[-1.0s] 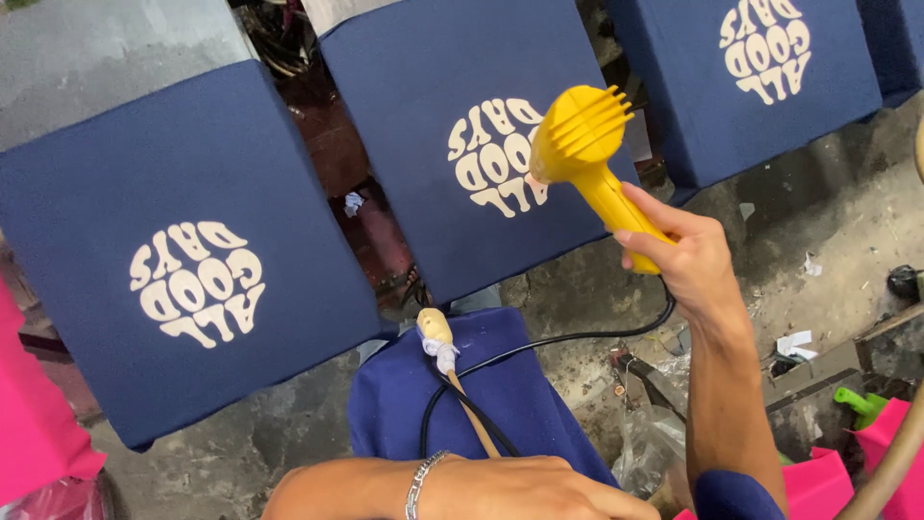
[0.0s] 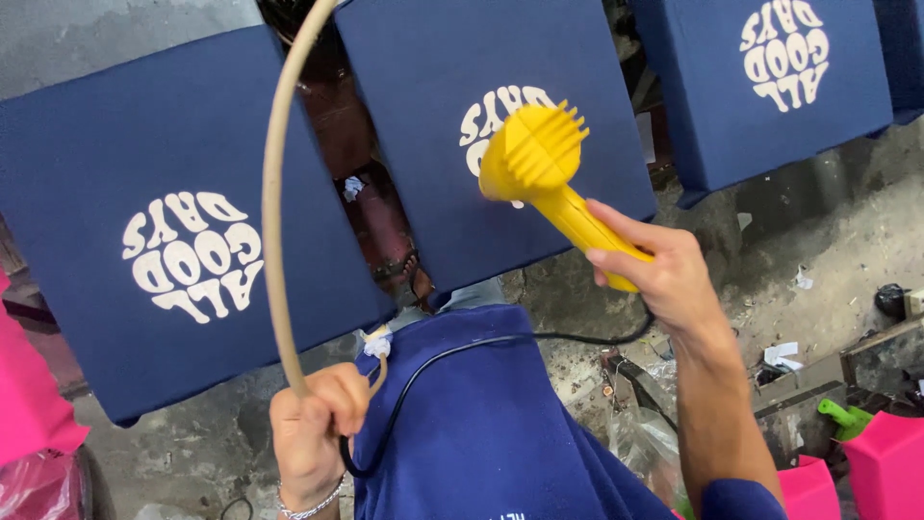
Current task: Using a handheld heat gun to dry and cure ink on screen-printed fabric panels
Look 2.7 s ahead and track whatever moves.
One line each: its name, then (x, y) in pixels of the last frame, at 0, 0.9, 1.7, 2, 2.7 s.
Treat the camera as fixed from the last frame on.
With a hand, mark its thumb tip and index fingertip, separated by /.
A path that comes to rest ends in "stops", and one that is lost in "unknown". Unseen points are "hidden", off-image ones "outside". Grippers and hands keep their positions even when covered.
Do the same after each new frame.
yellow heat gun: (552, 185) (598, 205) (631, 143) (634, 153) (606, 191)
beige extension cable: (271, 231) (207, 207) (217, 193) (238, 201) (166, 251)
left hand: (314, 402)/(347, 437) (212, 344)/(271, 383) (220, 345)/(276, 383) (231, 354)/(284, 393) (164, 433)/(227, 447)
right hand: (595, 257)/(593, 208) (633, 273)/(634, 226) (640, 217)/(653, 171) (654, 230)/(667, 185) (644, 258)/(645, 209)

